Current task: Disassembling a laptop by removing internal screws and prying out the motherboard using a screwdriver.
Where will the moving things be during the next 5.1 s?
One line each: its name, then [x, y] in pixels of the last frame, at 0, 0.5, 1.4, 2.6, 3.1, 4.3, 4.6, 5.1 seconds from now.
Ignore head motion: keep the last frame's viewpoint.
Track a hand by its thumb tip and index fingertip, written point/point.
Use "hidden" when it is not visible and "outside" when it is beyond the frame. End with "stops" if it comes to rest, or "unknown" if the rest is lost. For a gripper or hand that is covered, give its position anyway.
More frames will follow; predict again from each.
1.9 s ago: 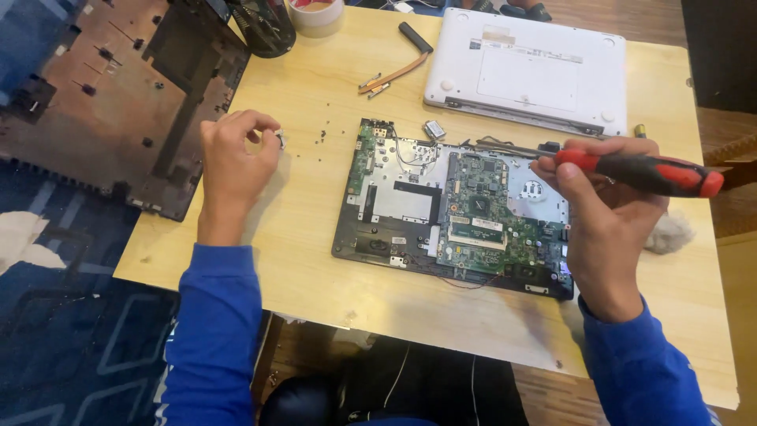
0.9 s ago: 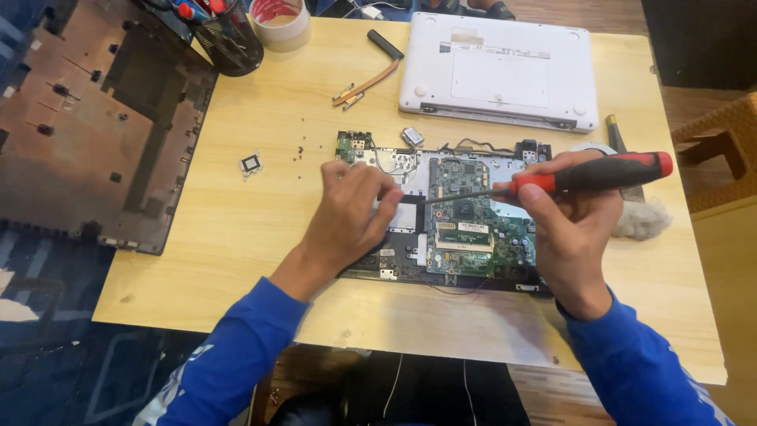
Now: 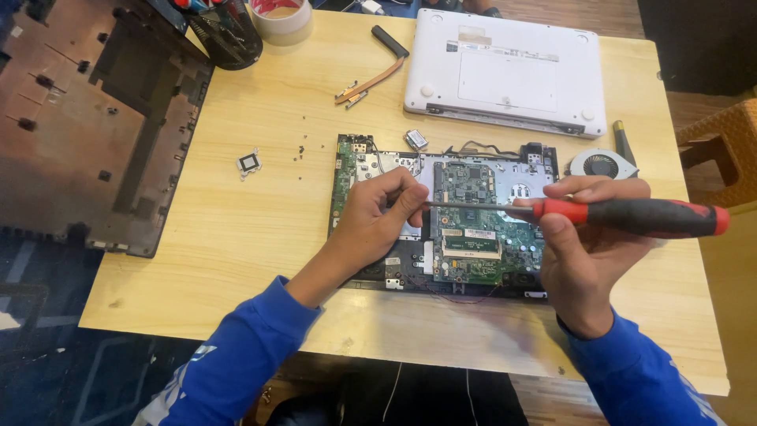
red and black screwdriver: [584, 213] [586, 216] [565, 211] [582, 186] [563, 187] [499, 163] [479, 184] [477, 174]
left hand: [426, 190]/[421, 211] [427, 190]/[423, 211] [444, 227]/[435, 213] [436, 229]/[435, 217] [435, 228]/[433, 218] [461, 208]/[470, 207] [469, 215]/[460, 209] [463, 201]/[460, 203]
right hand: [551, 212]/[590, 197] [550, 216]/[591, 198] [525, 215]/[558, 189] [541, 177]/[574, 165] [524, 181]/[556, 168] [491, 189]/[475, 144] [443, 216]/[465, 194] [447, 203]/[460, 184]

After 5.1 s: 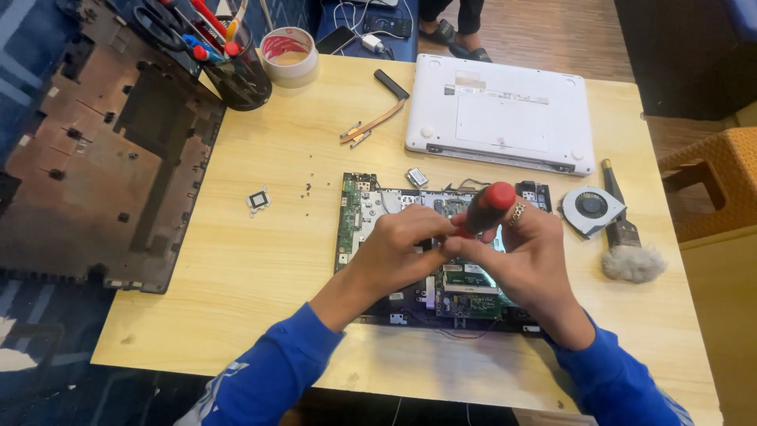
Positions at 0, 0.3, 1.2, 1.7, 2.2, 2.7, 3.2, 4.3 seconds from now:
red and black screwdriver: [475, 219] [473, 211] [489, 227] [487, 216] [552, 209] [534, 217] [546, 216] [493, 182]
open laptop chassis with motherboard: [445, 257] [445, 257] [445, 257] [445, 257] [445, 257] [445, 257] [445, 257] [429, 250]
left hand: [462, 242]/[459, 244] [458, 243]/[462, 248] [462, 251]/[468, 239] [455, 245]/[467, 231] [291, 170]/[294, 170] [332, 180]/[328, 184] [340, 182]/[343, 180] [351, 190]/[349, 190]
right hand: [448, 246]/[459, 227] [470, 234]/[459, 213] [449, 240]/[469, 235] [459, 230]/[469, 219] [524, 198]/[536, 194] [505, 212]/[520, 199] [519, 208]/[534, 196] [501, 161]/[480, 186]

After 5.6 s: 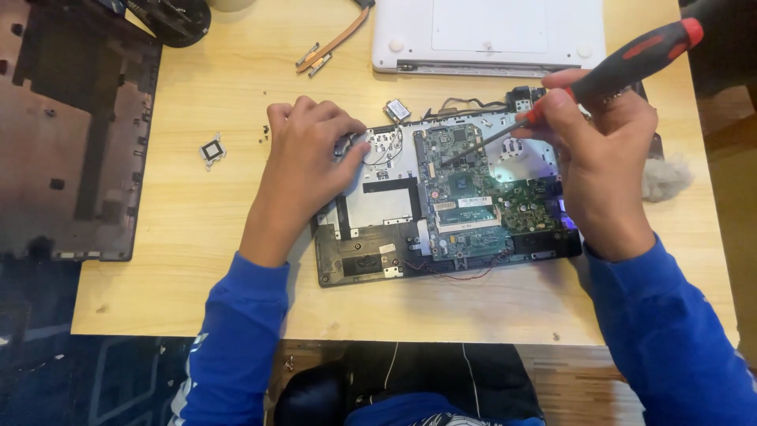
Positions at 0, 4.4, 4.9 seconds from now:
open laptop chassis with motherboard: [440, 193] [421, 183] [421, 183]
left hand: [367, 143]/[363, 139] [431, 169]/[419, 156] [433, 168]/[409, 156]

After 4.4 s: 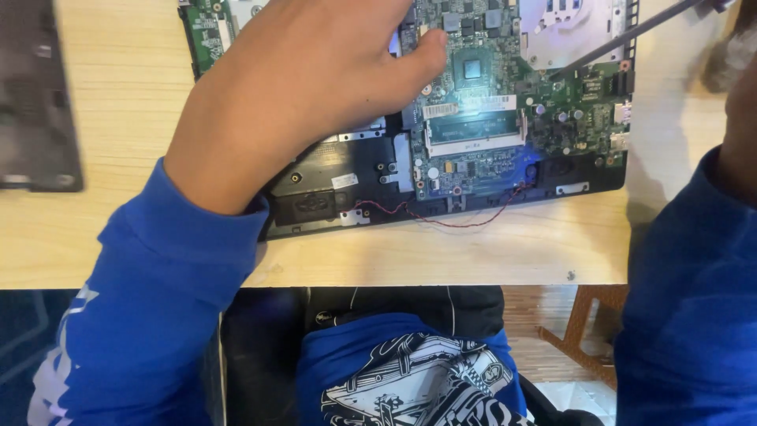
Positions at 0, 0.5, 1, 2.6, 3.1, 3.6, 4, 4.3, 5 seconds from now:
red and black screwdriver: hidden hidden outside [622, 12] outside outside outside outside outside
left hand: [431, 42]/[410, 11] [435, 39]/[392, 10] [438, 36]/outside [597, 31]/[608, 38] [603, 36]/[619, 18] [612, 60]/[601, 32] [595, 45]/[605, 50] [629, 65]/[637, 25] [613, 56]/[643, 48]

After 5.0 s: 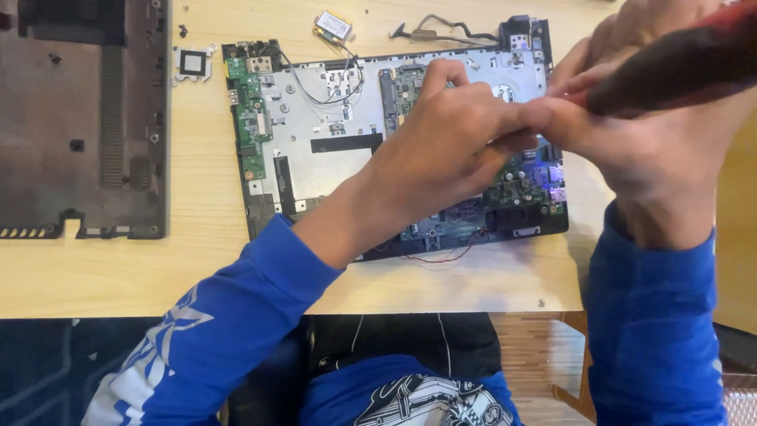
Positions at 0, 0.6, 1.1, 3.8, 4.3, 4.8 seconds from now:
red and black screwdriver: [609, 95] [577, 76] [616, 52] [649, 106] [684, 59] [633, 76]
dark laptop bottom cover: [77, 112] [77, 112] [40, 84] hidden hidden hidden
left hand: [528, 138]/[545, 134] [504, 142]/[508, 134] [23, 201]/outside unknown
right hand: [517, 109]/[595, 81] [516, 115]/[560, 68] [551, 67]/[653, 26] [608, 79]/[682, 64] [636, 59]/[708, 41] [592, 67]/[664, 33]

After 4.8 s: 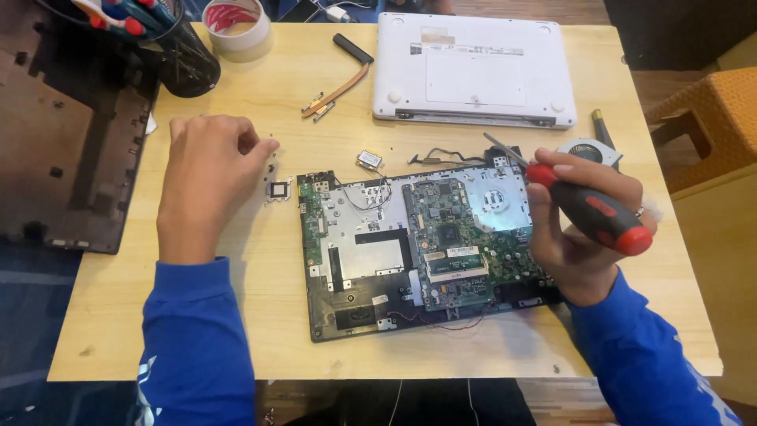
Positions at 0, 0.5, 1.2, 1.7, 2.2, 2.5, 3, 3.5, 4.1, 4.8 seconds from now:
red and black screwdriver: [559, 189] [548, 187] [540, 209] [547, 209] [517, 207] [512, 207] [510, 204] [509, 208] [522, 206] [513, 218]
left hand: [277, 141]/[258, 157] [269, 152]/[262, 169] [450, 146]/[435, 131] [417, 134]/[411, 127] [380, 117]/[374, 112] [324, 97]/[326, 99] [303, 106]/[299, 99] [264, 116]/[260, 111] [241, 132]/[258, 126] [249, 132]/[260, 133]
right hand: [535, 184]/[569, 167] [522, 184]/[549, 166] [511, 196]/[532, 194] [517, 208]/[555, 197] [501, 210]/[522, 186] [494, 211]/[517, 185] [491, 208]/[520, 183] [489, 211]/[513, 188] [501, 204]/[529, 187] [503, 216]/[516, 194]

